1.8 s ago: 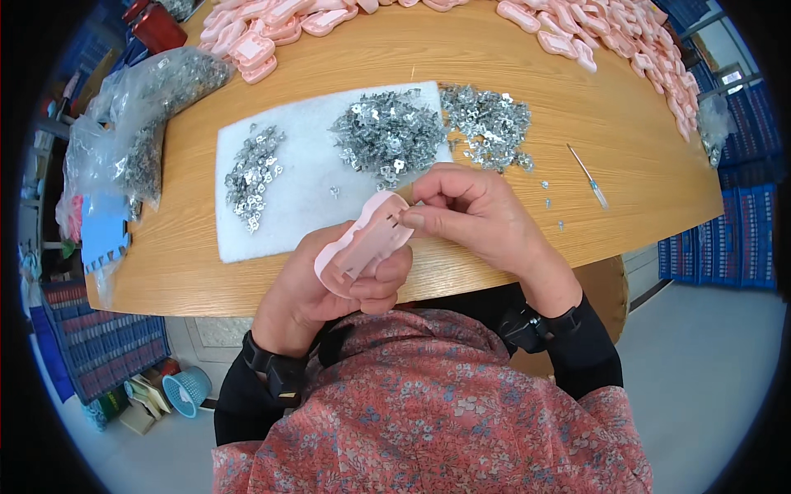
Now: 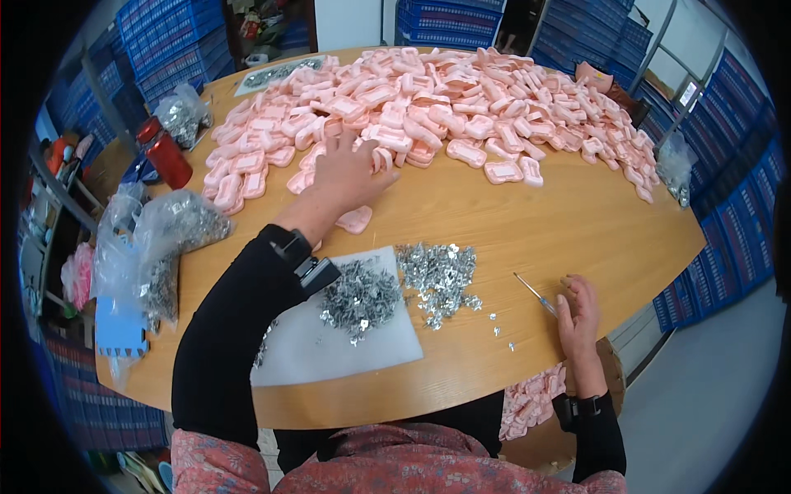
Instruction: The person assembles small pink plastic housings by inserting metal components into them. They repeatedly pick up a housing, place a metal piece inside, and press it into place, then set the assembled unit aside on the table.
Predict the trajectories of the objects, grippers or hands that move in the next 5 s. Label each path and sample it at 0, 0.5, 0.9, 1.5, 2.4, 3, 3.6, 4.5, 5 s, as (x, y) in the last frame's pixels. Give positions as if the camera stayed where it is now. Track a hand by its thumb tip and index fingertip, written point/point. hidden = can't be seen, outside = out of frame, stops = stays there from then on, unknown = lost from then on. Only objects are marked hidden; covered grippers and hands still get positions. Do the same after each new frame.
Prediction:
pink plastic housing: hidden (473, 155) (473, 155) (469, 171) (489, 250) (407, 372) (384, 392) (386, 393) (385, 368)
bunch of pink plastic housings: hidden (429, 149) (425, 184) (415, 191) stops
left hand: (394, 177)/(372, 144) (447, 154)/(436, 122) (416, 190)/(423, 160) (459, 184)/(467, 158) (472, 257)/(493, 211) (409, 358)/(424, 343) (392, 383)/(412, 372) (397, 387)/(417, 375) (407, 369)/(414, 341)
right hand: (561, 299)/(568, 282) (540, 310)/(555, 283) (540, 313)/(557, 284) (541, 309)/(559, 282) (553, 304)/(564, 284) (525, 344)/(531, 334) (520, 345)/(524, 335) (467, 314)/(471, 304) (461, 326)/(469, 313)

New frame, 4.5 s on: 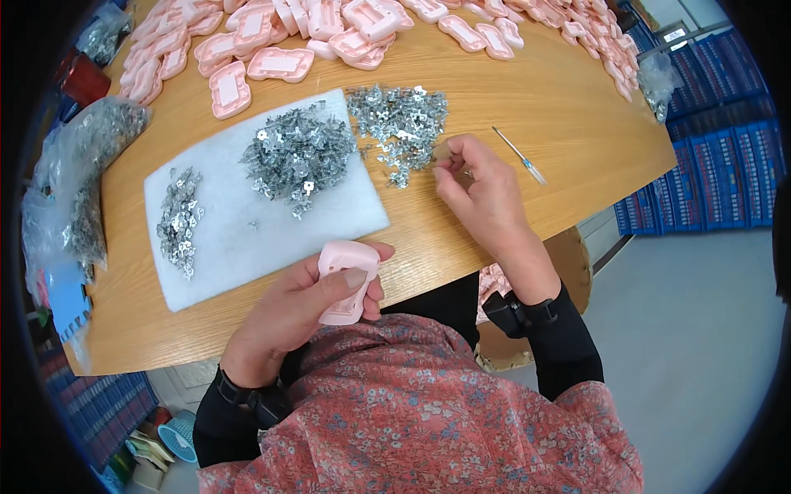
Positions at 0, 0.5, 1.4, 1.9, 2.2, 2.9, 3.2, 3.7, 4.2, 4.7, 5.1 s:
pink plastic housing: (346, 283) (341, 247) (350, 241) (354, 217) (363, 279) (354, 328) (346, 336) (349, 330) (367, 310) (364, 278) (361, 263)
small metal battery contact: (435, 162) (435, 175) (386, 208) (393, 232) (389, 293) (365, 293) (354, 313) (359, 296) (374, 278) (370, 251) (373, 245)
left hand: (359, 272)/(383, 253) (370, 244)/(375, 207) (314, 187)/(376, 186) (294, 184)/(348, 143) (370, 216)/(398, 213) (335, 280)/(380, 251) (326, 294)/(368, 266) (331, 286)/(374, 260) (354, 264)/(391, 256) (356, 229)/(391, 234) (352, 216)/(381, 208)
right hand: (439, 172)/(445, 159) (437, 183)/(446, 166) (401, 216)/(407, 190) (401, 239)/(403, 203) (412, 290)/(402, 256) (392, 297)/(401, 278) (380, 312)/(378, 308) (377, 299)/(386, 284) (382, 277)/(381, 265) (385, 247)/(388, 235) (376, 238)/(377, 219)

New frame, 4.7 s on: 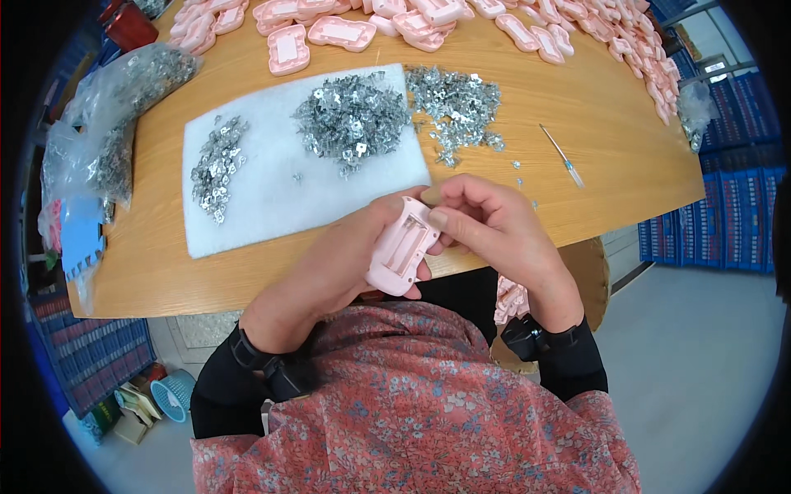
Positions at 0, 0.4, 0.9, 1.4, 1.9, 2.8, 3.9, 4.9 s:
pink plastic housing: (404, 246) (405, 230) (408, 233) (406, 229) (414, 242) (412, 226) (409, 229) (424, 243)
small metal battery contact: (413, 221) (417, 215) (422, 206) (423, 212) (424, 217) hidden (421, 202) hidden
left hand: (403, 196)/(434, 209) (402, 181)/(427, 183) (404, 185)/(433, 213) (404, 183)/(434, 197) (410, 199)/(442, 211) (415, 185)/(439, 167) (394, 185)/(428, 178) (415, 218)/(431, 184)
right hand: (430, 218)/(434, 207) (422, 207)/(428, 187) (430, 206)/(436, 187) (432, 205)/(436, 183) (431, 199)/(440, 177) (445, 204)/(453, 186) (448, 191)/(463, 159) (442, 210)/(440, 182)

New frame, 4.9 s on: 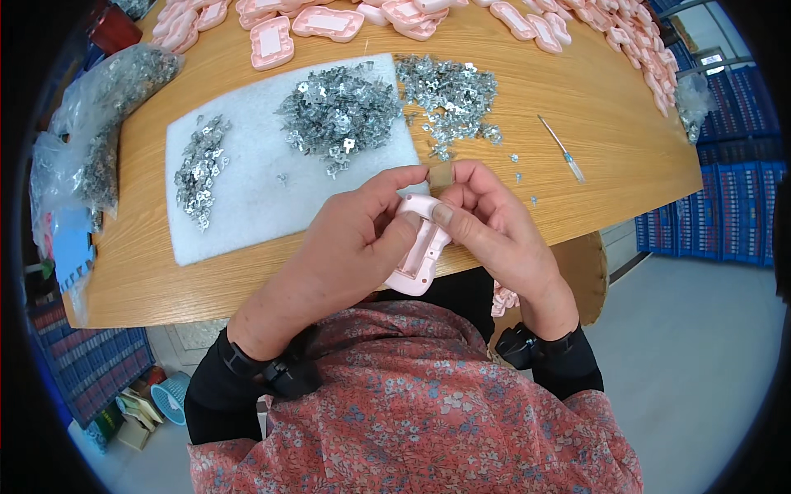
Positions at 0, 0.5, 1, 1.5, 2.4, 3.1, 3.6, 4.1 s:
pink plastic housing: (418, 245) (366, 210) (375, 207) (396, 197) (410, 217) (425, 186) (428, 170) (422, 168)
small metal battery contact: (534, 200) (534, 200) (534, 200) (534, 200) hidden (459, 206) (459, 201) (459, 197)
left hand: (408, 219)/(425, 181) (370, 173)/(409, 166) (382, 166)/(398, 154) (385, 174)/(396, 147) (436, 216)/(436, 184) (457, 193)/(451, 175) (449, 196)/(445, 169) (455, 188)/(447, 164)
right hand: (437, 210)/(434, 179) (451, 200)/(452, 173) (409, 275)/(403, 245) (403, 260)/(433, 201) (491, 274)/(498, 245) (470, 214)/(484, 209) (472, 196)/(477, 185) (473, 202)/(478, 191)

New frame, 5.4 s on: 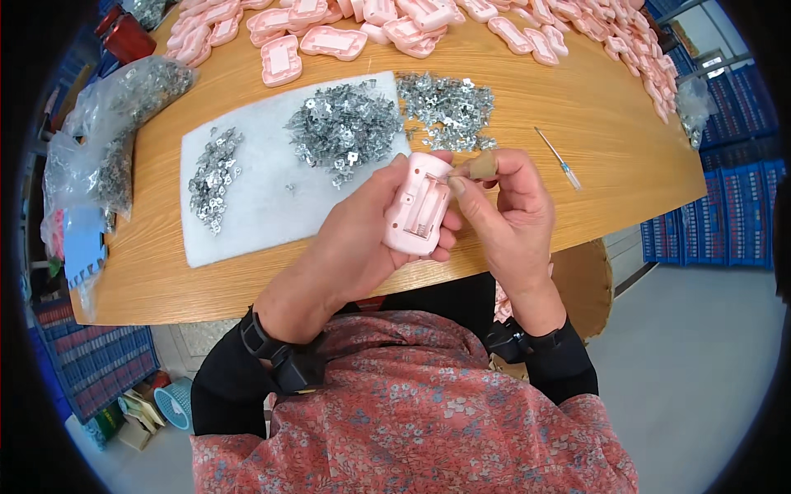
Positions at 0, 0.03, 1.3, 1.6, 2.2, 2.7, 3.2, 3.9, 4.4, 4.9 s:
pink plastic housing: (419, 205) (419, 205) (428, 214) (431, 232) (430, 241) (354, 304) (241, 247) (269, 208) (295, 220) (308, 227)
small metal battery contact: (419, 230) (419, 230) (424, 238) hidden hidden hidden hidden hidden (302, 245) (312, 252)
left hand: (401, 159)/(453, 165) (400, 159)/(452, 166) (411, 168)/(453, 172) (429, 215)/(440, 183) (422, 218)/(443, 196) (359, 280)/(390, 249) (222, 222)/(250, 189) (289, 204)/(283, 154) (263, 183)/(314, 166) (284, 184)/(328, 176)
right hand: (455, 184)/(469, 174) (456, 184)/(470, 174) (469, 183)/(468, 169) (466, 192)/(459, 173) (463, 209)/(462, 177) (397, 265)/(392, 244) (305, 188)/(306, 182) (315, 197)/(316, 177) (308, 189)/(307, 173) (310, 197)/(298, 184)

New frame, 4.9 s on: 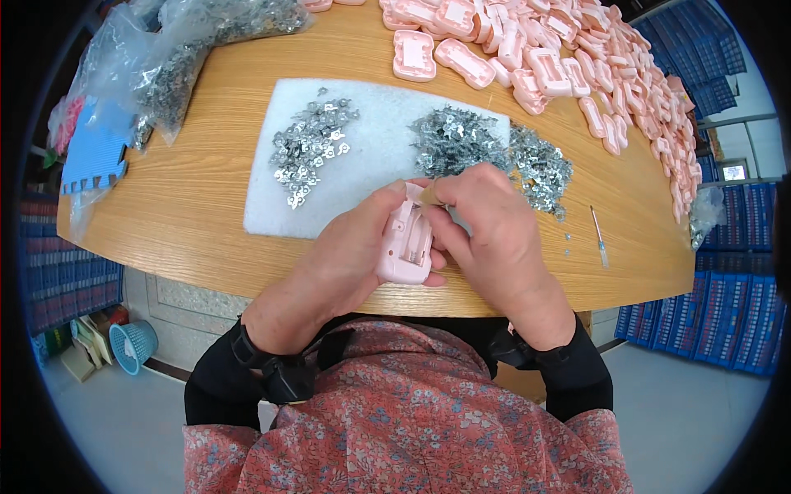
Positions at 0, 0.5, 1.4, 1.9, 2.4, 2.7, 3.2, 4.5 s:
pink plastic housing: (407, 235) (426, 246) (407, 246) (467, 279) (519, 332) (510, 331) (519, 322) (518, 315)
small metal battery contact: (410, 262) (421, 273) hidden hidden hidden hidden hidden hidden
small metal battery contact: (418, 205) (427, 214) (441, 229) hidden hidden hidden hidden hidden
left hand: (403, 185)/(437, 192) (412, 200)/(431, 194) (425, 214)/(462, 222) (476, 256)/(484, 253) (258, 344)/(252, 358) (305, 309)/(298, 323) (304, 305)/(299, 316) (300, 317)/(300, 321)
right hand: (433, 211)/(435, 196) (452, 209)/(448, 187) (453, 240)/(451, 214) (513, 265)/(498, 237) (543, 326)/(536, 312) (535, 321)/(526, 307) (545, 313)/(537, 299) (545, 303)/(537, 289)

